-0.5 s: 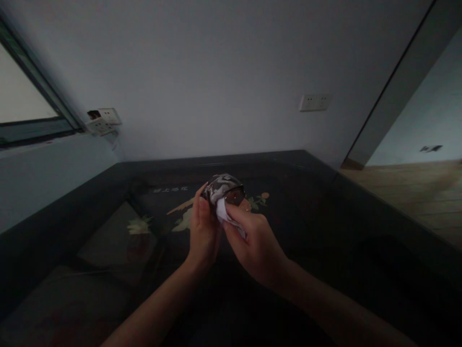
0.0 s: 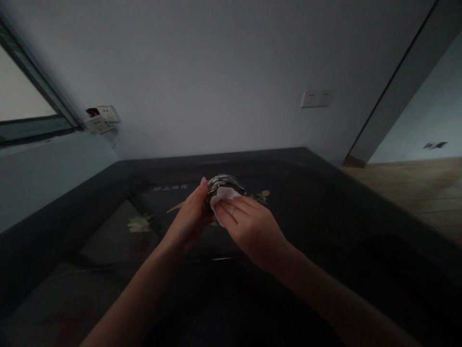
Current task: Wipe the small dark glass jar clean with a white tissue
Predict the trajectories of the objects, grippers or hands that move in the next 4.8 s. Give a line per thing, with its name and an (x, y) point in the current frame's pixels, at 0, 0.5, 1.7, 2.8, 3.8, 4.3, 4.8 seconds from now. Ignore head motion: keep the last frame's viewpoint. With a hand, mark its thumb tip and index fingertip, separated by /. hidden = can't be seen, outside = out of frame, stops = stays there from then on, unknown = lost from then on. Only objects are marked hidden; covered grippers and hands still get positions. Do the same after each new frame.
small dark glass jar: (226, 194) (230, 184) (238, 201) (234, 206) (222, 201) (235, 208) (235, 213)
white tissue: (224, 200) (255, 190) (235, 210) (230, 212) (235, 227) (227, 223) (236, 222)
left hand: (209, 177)/(227, 185) (233, 206)/(218, 163) (217, 186)/(235, 181) (213, 180)/(236, 184) (188, 211)/(210, 183) (194, 197)/(227, 182) (210, 186)/(242, 185)
right hand: (224, 215)/(213, 205) (235, 199)/(236, 196) (231, 229)/(230, 234) (235, 234)/(222, 236) (240, 227)/(221, 203) (216, 243)/(209, 248) (215, 252)/(219, 265)

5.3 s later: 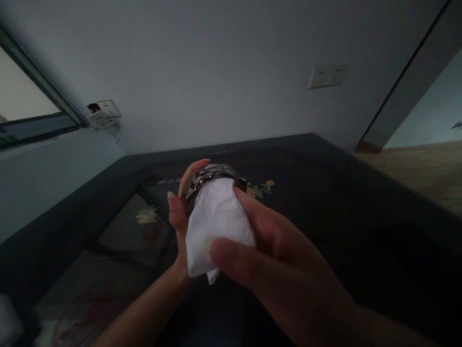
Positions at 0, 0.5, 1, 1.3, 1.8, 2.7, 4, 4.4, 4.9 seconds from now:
small dark glass jar: (214, 187) (224, 196) (235, 201) (233, 198) (216, 193) (239, 201) (226, 192) (235, 198) (222, 186)
white tissue: (217, 224) (210, 223) (232, 212) (226, 213) (228, 220) (237, 209) (218, 210) (232, 207) (223, 212)
left hand: (165, 183)/(206, 165) (180, 184)/(212, 167) (214, 178)/(242, 179) (203, 174)/(233, 173) (182, 204)/(206, 175) (218, 175)/(241, 178) (193, 175)/(220, 166) (211, 175)/(237, 174) (188, 175)/(215, 165)
right hand: (206, 246)/(189, 215) (202, 257)/(192, 240) (240, 234)/(231, 247) (218, 235)/(215, 236) (230, 222)/(207, 194) (250, 233)/(235, 238) (199, 238)/(210, 227) (232, 236)/(236, 237) (219, 204)/(199, 202)

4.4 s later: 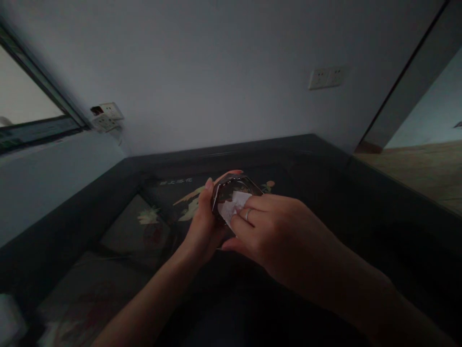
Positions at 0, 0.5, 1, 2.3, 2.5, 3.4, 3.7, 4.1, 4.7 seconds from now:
small dark glass jar: (236, 199) (224, 187) (228, 188) (218, 184) (221, 185) (234, 194) (226, 190) (219, 188) (236, 198)
white tissue: (233, 207) (225, 212) (228, 211) (231, 202) (224, 207) (228, 207) (226, 209) (229, 215) (234, 204)
left hand: (213, 176)/(238, 175) (190, 176)/(217, 166) (199, 174)/(224, 168) (192, 172)/(218, 164) (189, 173)/(216, 164) (207, 173)/(232, 171) (197, 180)/(219, 171) (192, 189)/(215, 171) (210, 177)/(235, 174)
right hand: (233, 236)/(237, 237) (221, 204)/(202, 202) (221, 214)/(204, 212) (236, 193)/(210, 173) (216, 217)/(201, 207) (219, 229)/(220, 225) (210, 226)/(204, 211) (215, 209)/(214, 212) (241, 226)/(230, 228)

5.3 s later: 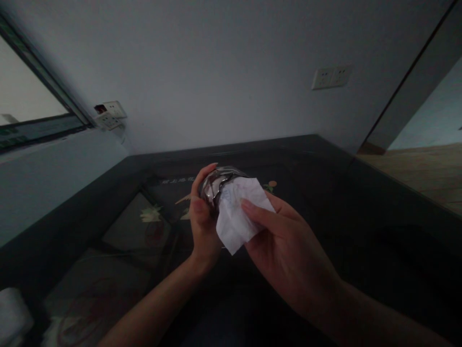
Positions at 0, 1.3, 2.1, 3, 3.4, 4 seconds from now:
small dark glass jar: (222, 189) (232, 188) (237, 189) (242, 191) (236, 190) (238, 189)
white tissue: (240, 212) (229, 196) (241, 191) (242, 189) (236, 193) (239, 186)
left hand: (191, 194)/(213, 168) (208, 167)/(234, 167) (216, 173)/(232, 168) (224, 178)/(242, 175) (214, 173)/(230, 168) (216, 176)/(233, 169)
right hand: (237, 198)/(227, 187) (227, 225)/(209, 203) (241, 212)/(234, 214) (241, 208)/(237, 190) (234, 209)/(229, 211) (240, 202)/(234, 187)

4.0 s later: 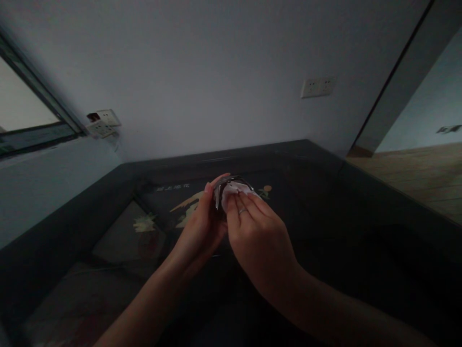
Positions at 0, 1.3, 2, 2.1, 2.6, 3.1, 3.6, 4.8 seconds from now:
small dark glass jar: (233, 196) (220, 205) (225, 210) (223, 210) (222, 202) (227, 201) stops
white tissue: (233, 193) (213, 210) (223, 221) (220, 218) (219, 201) (230, 203) (226, 196) (235, 196)
left hand: (211, 184)/(228, 176) (205, 175)/(231, 186) (215, 183)/(236, 194) (214, 182)/(235, 192) (207, 178)/(234, 185) (206, 179)/(227, 182) (209, 181)/(231, 182) (209, 185)/(224, 180)
right hand: (235, 209)/(228, 194) (212, 232)/(206, 228) (225, 237)/(222, 240) (220, 237)/(217, 242) (204, 236)/(207, 205) (226, 224)/(221, 223) (210, 230)/(214, 199) (230, 218)/(226, 198)

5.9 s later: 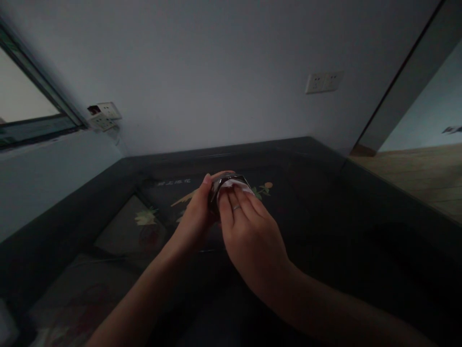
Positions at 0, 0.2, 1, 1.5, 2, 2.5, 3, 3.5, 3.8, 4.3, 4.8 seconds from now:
small dark glass jar: (228, 193) (229, 191) (229, 190) (229, 191) (226, 190) (225, 186) (217, 190) (214, 187) (213, 185) (219, 187) (210, 182)
white tissue: (232, 187) (237, 188) (228, 185) (226, 190) (224, 190) (229, 184) (229, 217) (219, 219) (235, 182) (237, 198) (236, 190)
left hand: (212, 175)/(231, 175) (211, 177)/(225, 172) (207, 178)/(223, 169) (207, 179)/(223, 172) (206, 178)/(222, 170) (203, 178)/(217, 169) (196, 188)/(206, 168) unknown
right hand: (225, 210)/(222, 191) (231, 209)/(226, 188) (224, 208)/(218, 188) (224, 208)/(218, 192) (223, 208)/(216, 195) (227, 207)/(220, 187) (217, 215)/(213, 225) (212, 221)/(201, 218) (221, 209)/(211, 187) (218, 218)/(207, 201) (234, 191)/(220, 181)

